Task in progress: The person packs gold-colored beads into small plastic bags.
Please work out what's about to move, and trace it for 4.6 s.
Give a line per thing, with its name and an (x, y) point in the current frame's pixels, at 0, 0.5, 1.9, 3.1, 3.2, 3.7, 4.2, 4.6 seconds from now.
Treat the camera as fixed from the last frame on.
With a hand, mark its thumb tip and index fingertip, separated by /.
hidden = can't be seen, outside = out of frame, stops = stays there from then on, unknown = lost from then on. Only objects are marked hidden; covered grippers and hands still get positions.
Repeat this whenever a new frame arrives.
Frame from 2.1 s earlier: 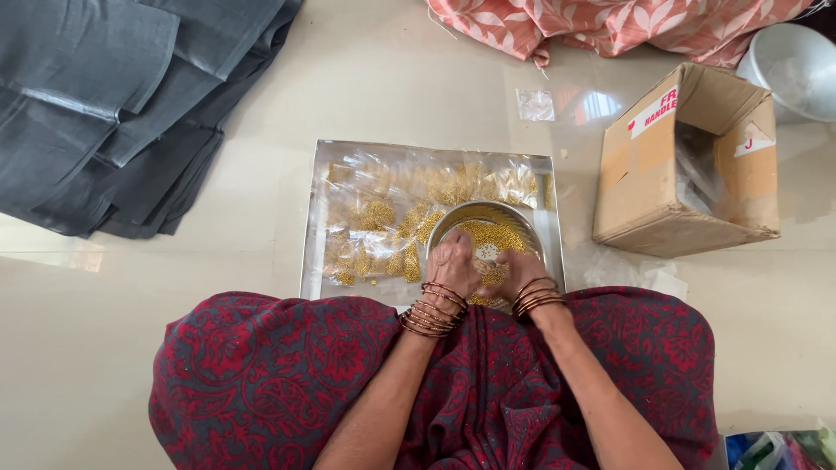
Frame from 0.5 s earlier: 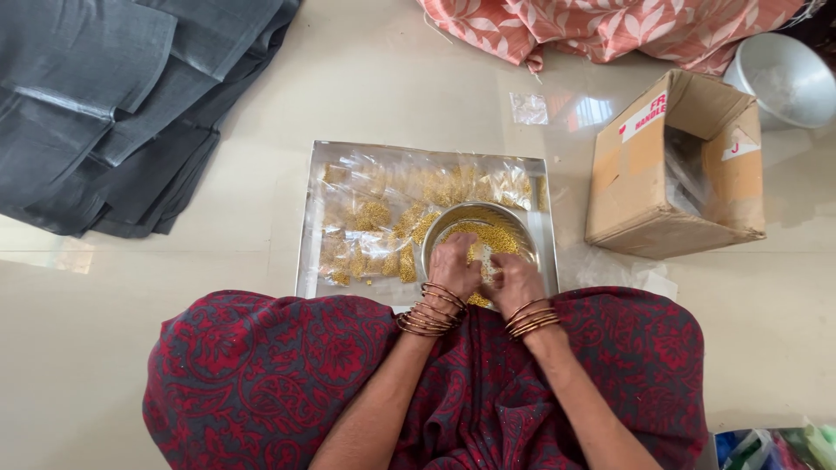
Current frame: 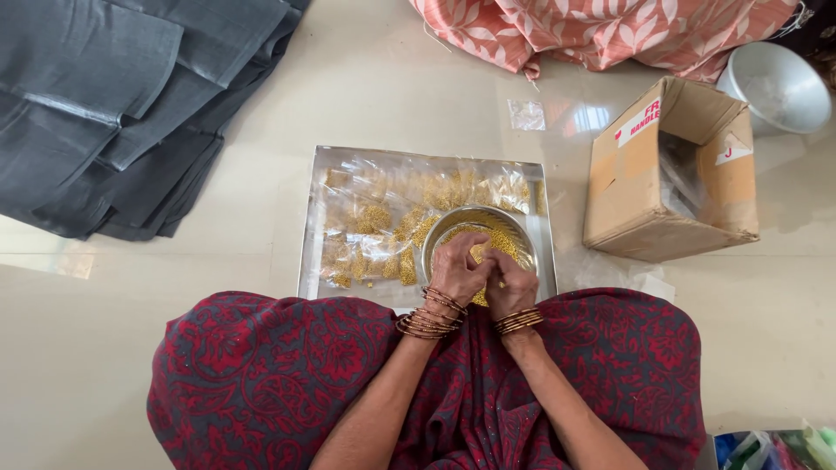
small clear plastic bag of gold beads: (481, 256) (489, 254) (476, 259) (486, 289) (485, 289) (528, 190) (515, 192) (520, 190)
left hand: (492, 260)/(486, 236) (466, 242)/(472, 247) (452, 239)/(470, 240) (489, 273)/(487, 269) (488, 270)/(485, 266) (458, 235)/(461, 242) (460, 238)/(464, 244) (457, 250)/(461, 257)
right hand: (487, 259)/(488, 246) (498, 254)/(496, 244) (519, 235)/(512, 249) (497, 286)/(504, 276) (494, 286)/(499, 280) (547, 194)/(548, 195) (533, 197)/(539, 197) (525, 258)/(554, 272)

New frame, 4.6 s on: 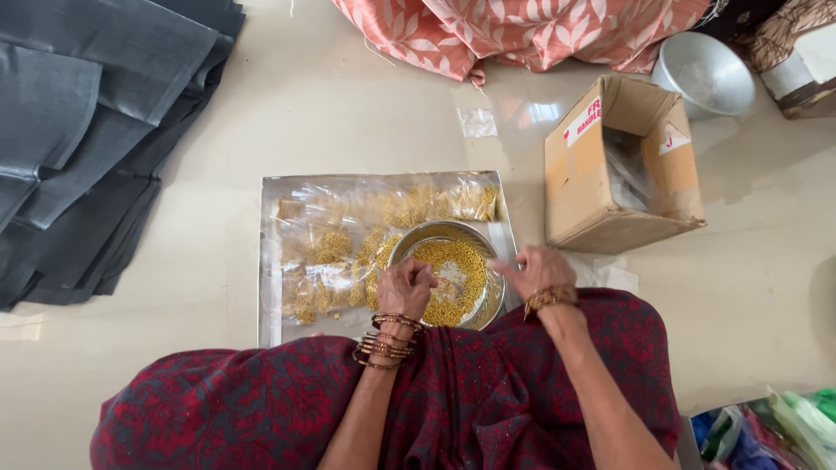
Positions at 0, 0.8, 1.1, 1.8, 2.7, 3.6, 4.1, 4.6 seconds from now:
left hand: (423, 265)/(428, 272) (439, 306)/(436, 309) (437, 310)/(436, 308) (441, 304)/(438, 306) (439, 280)/(441, 276) (443, 290)/(443, 281) (440, 280)/(441, 285) (439, 276)/(441, 283)
right hand: (492, 264)/(522, 273) (477, 288)/(477, 257) (480, 293)/(468, 282) (471, 287)/(461, 280) (546, 218)/(543, 219) (485, 275)/(470, 261) (497, 280)/(483, 281) (489, 289)/(485, 288)

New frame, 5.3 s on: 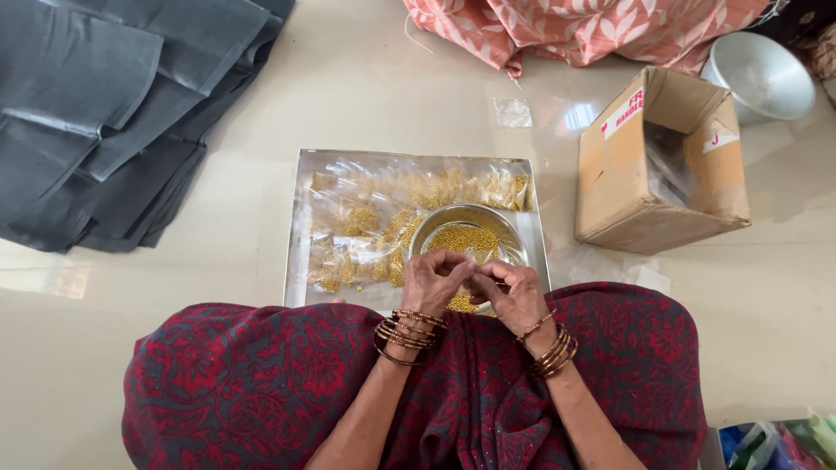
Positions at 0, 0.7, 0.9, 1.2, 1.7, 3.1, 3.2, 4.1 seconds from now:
small clear plastic bag for gold beads: (472, 275) (467, 275) (468, 277) (462, 272) (457, 265) (463, 255) (462, 254) (439, 251)
left hand: (470, 263)/(465, 261) (468, 265)/(463, 266) (468, 265)/(464, 265) (449, 261)/(452, 264) (450, 259)/(447, 263) (464, 273)/(463, 266) (459, 271)/(458, 266) (422, 249)/(433, 230)
right hand: (473, 277)/(470, 274) (476, 266)/(472, 264) (476, 264)/(471, 261) (478, 264)/(477, 262) (471, 280)/(465, 261) (473, 300)/(469, 286) (472, 300)/(459, 280) (480, 263)/(468, 252)

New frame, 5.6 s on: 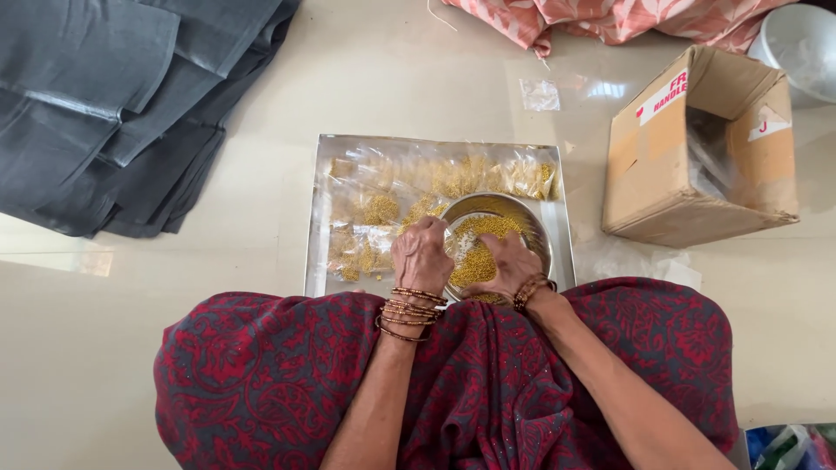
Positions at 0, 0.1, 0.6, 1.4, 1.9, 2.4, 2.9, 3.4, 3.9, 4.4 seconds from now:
small clear plastic bag for gold beads: (451, 244) (452, 245) (481, 265) hidden hidden hidden hidden (475, 259) (494, 267) (490, 264)
left hand: (437, 245)/(444, 225) (434, 245)/(442, 226) (467, 267)/(469, 254) (490, 271)/(493, 261) (472, 250)/(479, 243) (454, 246)/(457, 230) (448, 242)/(450, 226) (459, 260)/(466, 249) (483, 276)/(485, 267) (478, 265)/(481, 253)
right hand: (463, 295)/(481, 235) (461, 291)/(475, 242) (486, 275)/(488, 273) (498, 258)/(501, 249) (514, 262)/(514, 256) (457, 281)/(470, 261) (459, 286)/(458, 248) (488, 281)/(489, 277) (494, 260)/(496, 253) (509, 257)/(501, 251)

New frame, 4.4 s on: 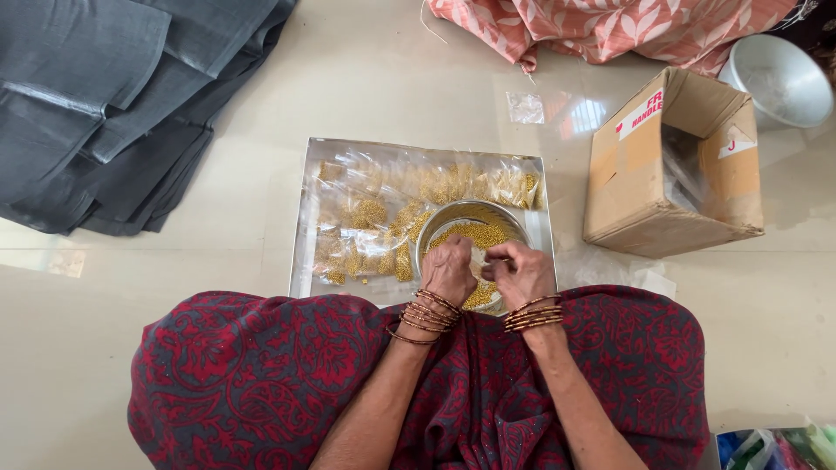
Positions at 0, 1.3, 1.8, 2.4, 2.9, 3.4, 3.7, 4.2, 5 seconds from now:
small clear plastic bag for gold beads: (475, 265) (484, 247) (473, 259) (470, 260) (464, 267) (452, 264) (436, 252) (438, 257) (455, 263)
left hand: (464, 265)/(467, 254) (463, 235)/(468, 244) (455, 237)/(469, 245) (454, 237)/(467, 249) (455, 229)/(468, 252) (435, 223)/(449, 237) (409, 215)/(435, 237) (416, 220)/(435, 236) (442, 229)/(456, 242)
right hand: (494, 259)/(487, 252) (500, 251)/(500, 238) (497, 249)/(496, 242) (496, 244)/(494, 242) (474, 267)/(485, 237) (497, 246)/(502, 237) (441, 287)/(436, 248) (446, 283)/(447, 275) (478, 259)/(478, 247)

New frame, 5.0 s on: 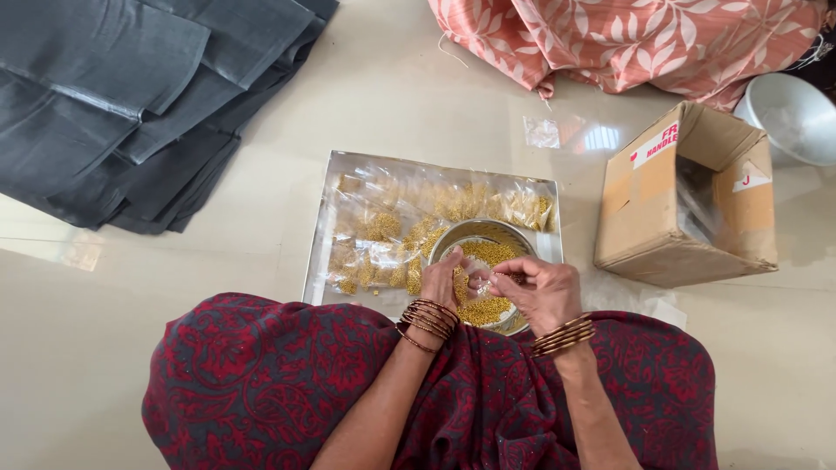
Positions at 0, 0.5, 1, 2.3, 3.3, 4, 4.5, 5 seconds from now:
small clear plastic bag for gold beads: (469, 281) (471, 280) (474, 276) (484, 277) (495, 286) (484, 309) (550, 288) (515, 280)
round steel bowl of gold beads: (483, 275) (483, 275) (483, 275) (483, 275) (483, 275) (483, 275) (495, 276) (503, 273)
left hand: (457, 246)/(470, 261) (460, 247)/(471, 263) (456, 245)/(468, 256) (485, 251)/(485, 258) (492, 277)/(488, 275) (481, 278)/(477, 285) (455, 273)/(434, 277) (446, 286)/(447, 294)
right hand: (494, 278)/(494, 267) (496, 271)/(493, 263) (495, 290)/(514, 269) (502, 295)/(502, 292) (522, 274)/(521, 264) (478, 310)/(497, 271) (564, 287)/(568, 270) (532, 280)/(531, 265)

